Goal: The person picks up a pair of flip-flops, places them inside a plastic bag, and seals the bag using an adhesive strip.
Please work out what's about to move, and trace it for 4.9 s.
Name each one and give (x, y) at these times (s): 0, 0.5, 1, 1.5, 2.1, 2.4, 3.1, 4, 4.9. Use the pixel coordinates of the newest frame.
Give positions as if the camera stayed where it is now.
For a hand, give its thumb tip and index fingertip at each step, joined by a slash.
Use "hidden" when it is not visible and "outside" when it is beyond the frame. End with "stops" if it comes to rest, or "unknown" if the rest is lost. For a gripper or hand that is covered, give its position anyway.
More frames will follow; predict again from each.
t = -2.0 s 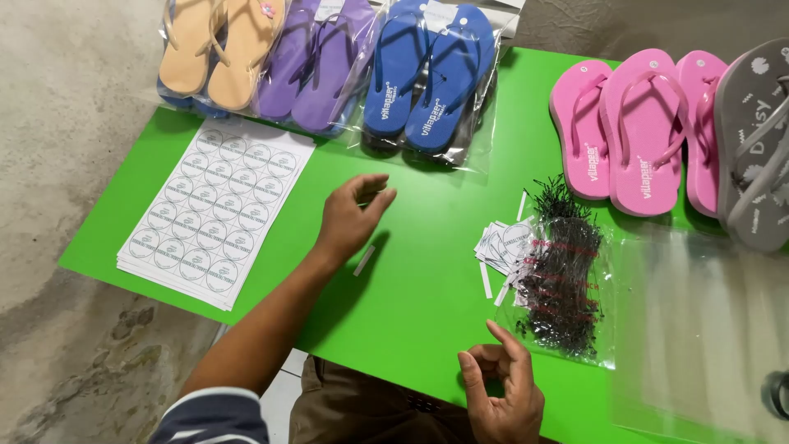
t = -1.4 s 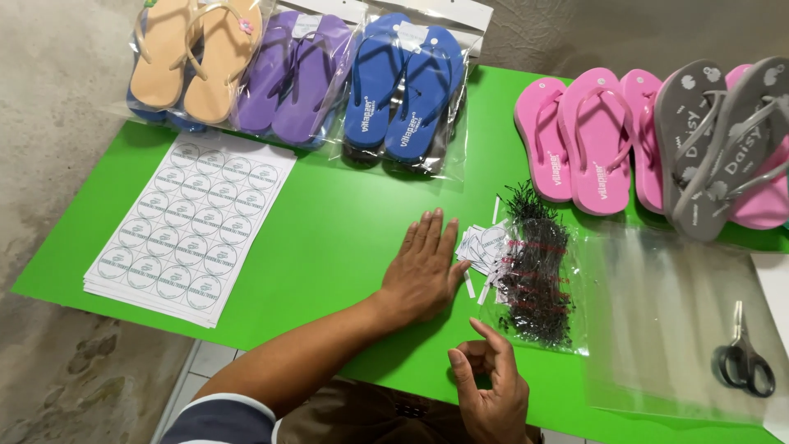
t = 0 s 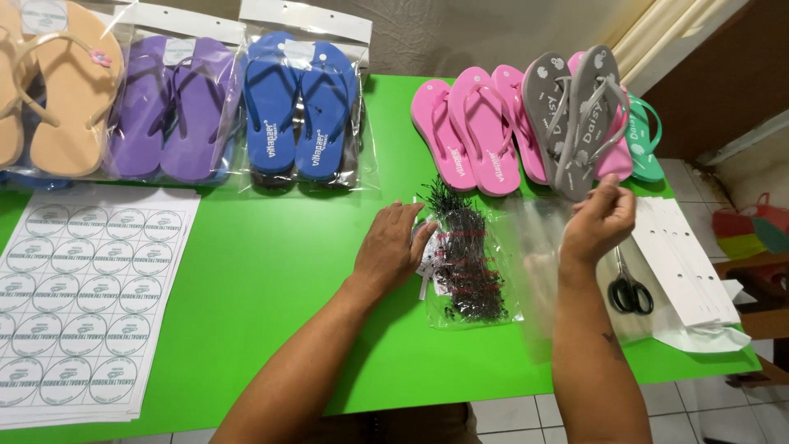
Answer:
gray Daisy flip-flop: (547, 117) (547, 115) (507, 89) (355, 167) (368, 171) (368, 182) (367, 198) (373, 197) (316, 205)
gray Daisy flip-flop: (588, 123) (587, 123) (568, 94) (413, 166) (427, 177) (511, 142) (512, 152) (509, 152) (439, 191)
left hand: (434, 228)/(420, 207) (434, 229)/(420, 208) (405, 205)/(400, 187) (364, 189)/(379, 197) (373, 183)/(385, 194) (338, 168)/(354, 180) (325, 171)/(350, 178) (335, 183)/(352, 172) (310, 206)/(371, 187)
right hand: (615, 173)/(589, 195) (571, 176)/(573, 185) (556, 173)/(574, 172) (451, 237)/(479, 212) (429, 250)/(449, 231) (502, 206)/(493, 212) (485, 215)/(490, 201) (483, 219)/(490, 192) (485, 218)/(488, 245)

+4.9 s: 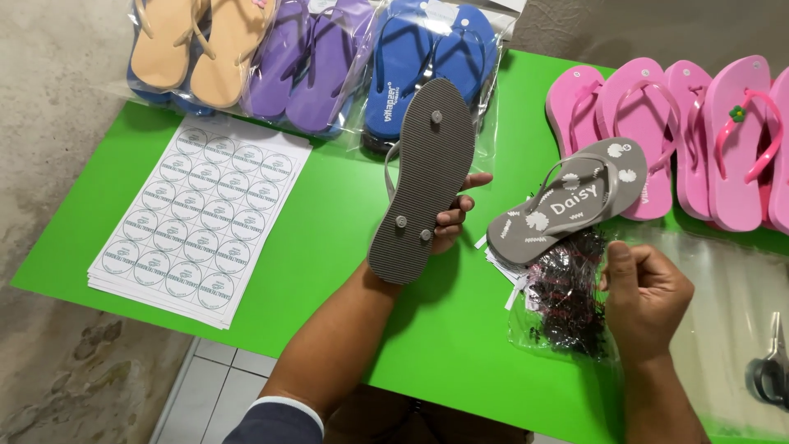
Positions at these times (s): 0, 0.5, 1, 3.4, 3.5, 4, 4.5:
gray Daisy flip-flop: (423, 181) (424, 182) (516, 265) (499, 189) (494, 189) (493, 189) (506, 188)
black-handled scissors: (773, 365) (773, 365) (773, 365) outside (721, 336) (478, 285) (495, 287)
left hand: (421, 183)/(487, 177) (425, 188)/(488, 178) (507, 298)/(534, 295) (453, 214)/(454, 195) (455, 215)/(455, 195) (463, 228)/(461, 207) (469, 235)/(464, 212)
right hand: (617, 244)/(609, 276) (593, 247)/(591, 273) (598, 254)/(610, 247) (764, 349)/(768, 352) (675, 341)/(668, 340) (502, 301)/(463, 341) (521, 299)/(493, 348)

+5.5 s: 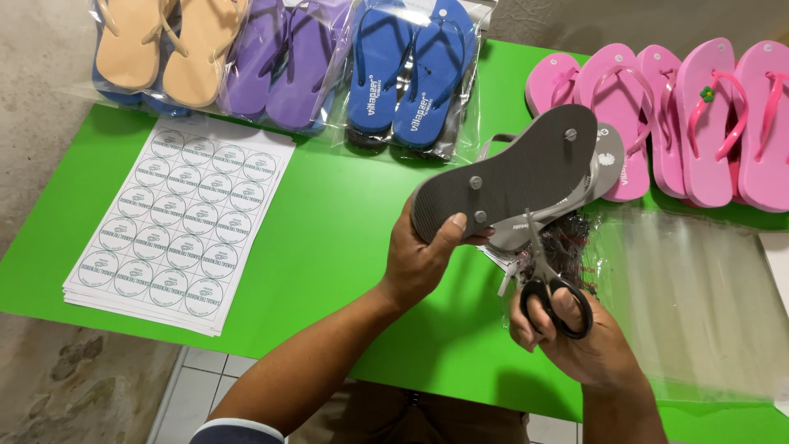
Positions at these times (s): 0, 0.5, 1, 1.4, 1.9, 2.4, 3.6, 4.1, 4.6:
gray Daisy flip-flop: (508, 176) (510, 174) (537, 195) (560, 232) (451, 261) (389, 262) (371, 273) (370, 261) (372, 263)
gray Daisy flip-flop: (571, 197) (571, 197) (571, 197) (571, 197) (571, 197) (555, 190) (439, 269) stops
black-handled scissors: (544, 275) (649, 287) (654, 307) (661, 310) stops
left hand: (462, 217)/(459, 186) (450, 205)/(453, 194) (495, 265)/(512, 229) (517, 388)/(549, 283) (450, 182)/(449, 178) (401, 187)/(388, 192) (363, 219)/(337, 187) (442, 343)/(427, 295) (447, 353)/(417, 295)
right hand: (561, 295)/(551, 337) (621, 301)/(639, 317) (675, 299)/(682, 303) (591, 235)/(570, 235) (485, 255)/(469, 260) (586, 174)/(619, 157) (459, 252)/(478, 215) (421, 278)/(431, 194) (423, 277)/(443, 188)

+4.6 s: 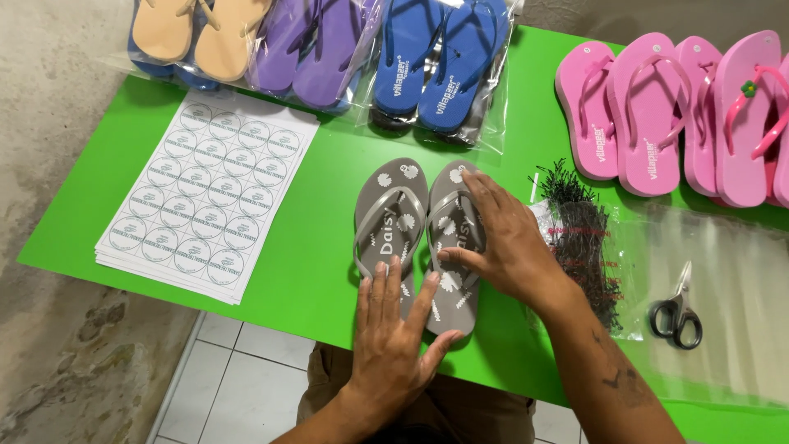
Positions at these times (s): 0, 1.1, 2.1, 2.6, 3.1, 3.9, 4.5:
left hand: (460, 335)/(433, 276) (412, 328)/(401, 292) (534, 254)/(534, 205) (573, 169)/(548, 162) (564, 165)/(556, 174) (575, 184)/(542, 183) (556, 202)/(546, 205)
right hand: (439, 259)/(465, 171) (457, 315)/(479, 267) (558, 251)/(566, 223) (689, 204)/(671, 195) (673, 204)/(652, 196) (654, 206)/(636, 197) (606, 218)/(594, 208)

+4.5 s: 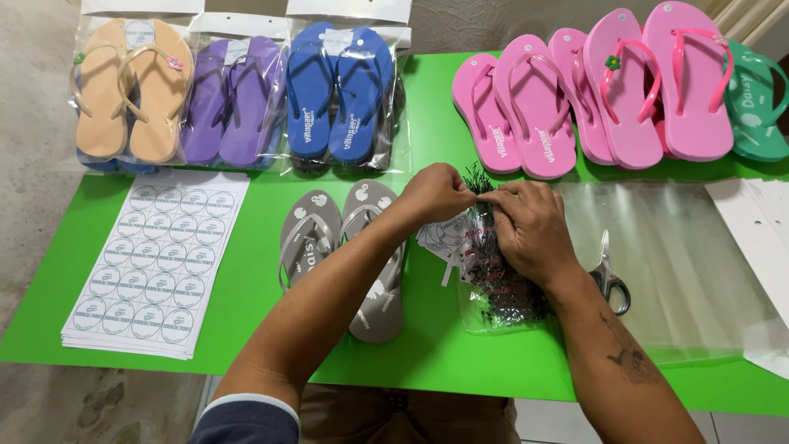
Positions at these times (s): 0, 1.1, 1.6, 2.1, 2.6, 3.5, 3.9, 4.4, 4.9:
thin black tag fastener string: (476, 196) (439, 128) (388, 154) (379, 210) (387, 215) (400, 203) (376, 218) (400, 224) (403, 222)
left hand: (467, 200)/(461, 205) (436, 129)/(437, 130) (376, 163)/(373, 163) (371, 210)/(367, 191) (370, 217)/(371, 199) (360, 207)/(358, 201) (367, 213)/(367, 206) (380, 224)/(369, 196) (376, 219)/(369, 210)
right hand: (495, 205)/(485, 198) (463, 241)/(465, 231) (546, 177)/(535, 176) (391, 210)/(392, 189) (397, 217)/(398, 214) (459, 190)/(455, 191) (387, 225)/(391, 210) (409, 218)/(408, 219) (412, 219)/(412, 220)

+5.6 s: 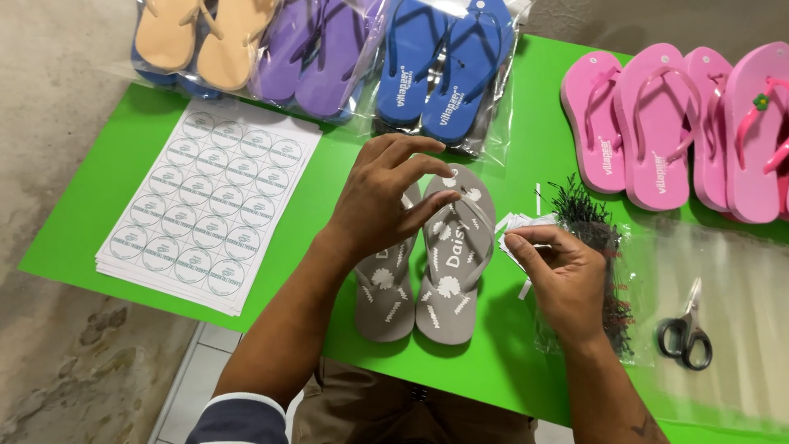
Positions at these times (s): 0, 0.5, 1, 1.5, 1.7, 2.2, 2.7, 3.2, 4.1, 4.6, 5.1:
thin black tag fastener string: (503, 237) (492, 242) (461, 247) hidden hidden hidden hidden hidden (445, 227) (445, 218) (449, 219)
left hand: (454, 188)/(447, 176) (411, 236)/(413, 220) (410, 238)/(410, 212) (413, 237)/(414, 220) (413, 232)/(412, 224) (414, 225)/(412, 219) (392, 227)/(398, 209) (410, 230)/(402, 222) (430, 221)/(427, 217) (435, 217)/(438, 212) (440, 216)/(442, 209)
right hand: (505, 239)/(508, 235) (504, 247)/(507, 248) (475, 256)/(474, 251) (474, 254)/(474, 249) (472, 254)/(472, 251) (468, 250)/(473, 247) (465, 246)/(470, 244) (466, 246)/(470, 243) (463, 245)/(466, 242) (455, 229)/(471, 201) (450, 231)/(457, 226)

